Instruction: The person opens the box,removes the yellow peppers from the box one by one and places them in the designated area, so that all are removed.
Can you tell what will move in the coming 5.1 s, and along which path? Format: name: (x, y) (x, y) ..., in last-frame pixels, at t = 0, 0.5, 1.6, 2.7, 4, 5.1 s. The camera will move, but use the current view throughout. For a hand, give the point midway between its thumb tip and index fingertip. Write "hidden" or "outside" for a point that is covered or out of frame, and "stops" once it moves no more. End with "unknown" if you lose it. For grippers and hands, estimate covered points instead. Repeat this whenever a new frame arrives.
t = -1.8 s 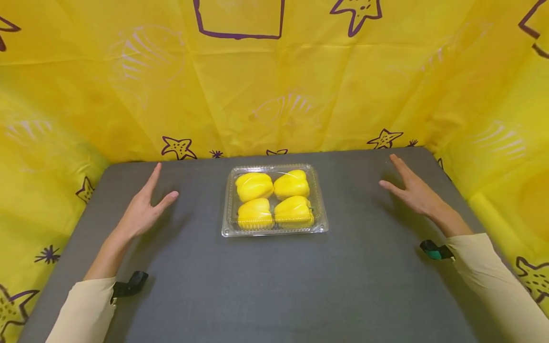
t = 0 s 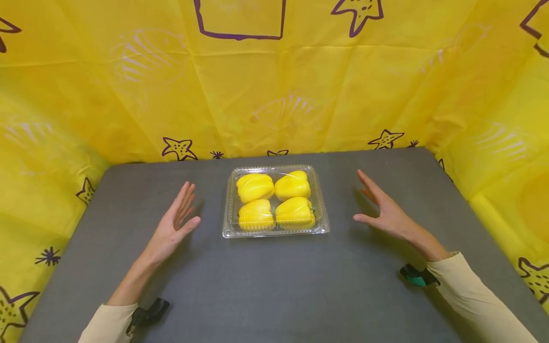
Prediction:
left hand: (189, 201) (195, 204) (221, 210) (237, 215) (243, 212) (245, 208)
right hand: (354, 196) (344, 201) (321, 209) (310, 212) (305, 207) (305, 205)

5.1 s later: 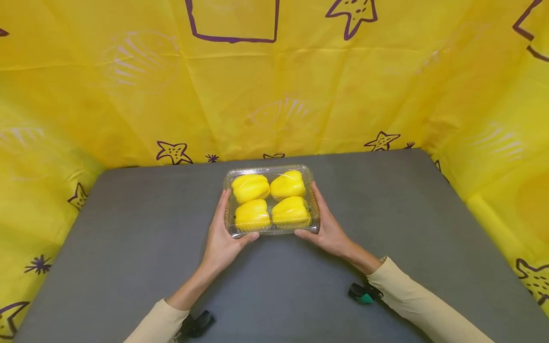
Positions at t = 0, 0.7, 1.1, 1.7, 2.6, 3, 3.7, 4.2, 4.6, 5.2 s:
left hand: (241, 212) (232, 210) (226, 209) (218, 211) (220, 211) (220, 210) (221, 207) (221, 203) stops

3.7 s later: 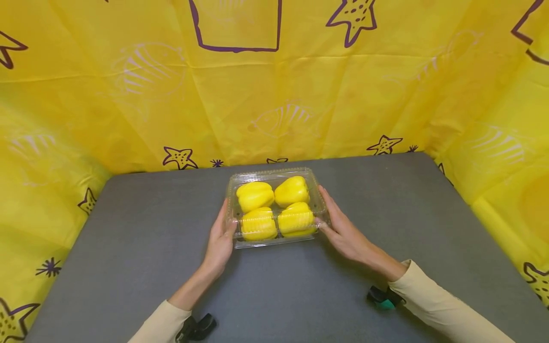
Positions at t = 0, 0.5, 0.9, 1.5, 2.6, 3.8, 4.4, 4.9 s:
right hand: (315, 204) (315, 201) (314, 199) (316, 188) (315, 150) (310, 135) (307, 142) (308, 142)

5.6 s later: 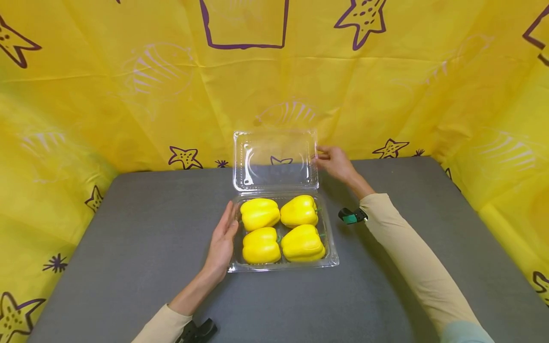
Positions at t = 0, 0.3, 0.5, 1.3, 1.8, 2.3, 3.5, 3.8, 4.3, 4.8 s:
clear plastic clamshell box: (280, 213) (281, 218) (281, 219) (282, 227) (282, 227) hidden (282, 227) stops
yellow bell pepper: (299, 211) (299, 211) (299, 211) (299, 211) (299, 211) (299, 211) (299, 211) (299, 211) (299, 211) (303, 222)
right hand: (312, 153) (310, 158) (310, 159) (312, 173) (314, 166) (318, 172) (307, 208) (307, 216) (308, 221) (308, 221)

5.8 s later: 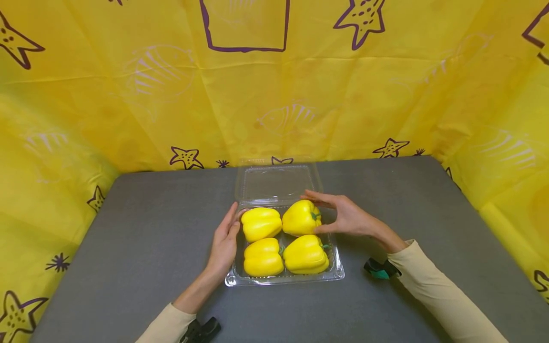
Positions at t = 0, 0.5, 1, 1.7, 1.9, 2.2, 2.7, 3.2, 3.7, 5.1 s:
yellow bell pepper: (301, 217) (298, 216) (298, 218) (302, 208) (306, 202) (311, 198) (321, 184) (334, 171) (343, 171) (343, 176)
right hand: (306, 213) (302, 213) (300, 218) (305, 206) (310, 200) (315, 195) (326, 182) (339, 169) (347, 167) (346, 171)

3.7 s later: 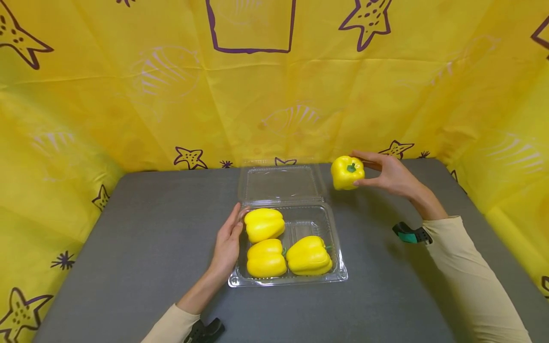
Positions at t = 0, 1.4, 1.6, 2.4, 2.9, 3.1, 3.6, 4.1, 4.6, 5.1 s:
right hand: (351, 169) (350, 173) (351, 171) (345, 182) (341, 202) (337, 210) (325, 231) (318, 245) (316, 255) (311, 251)

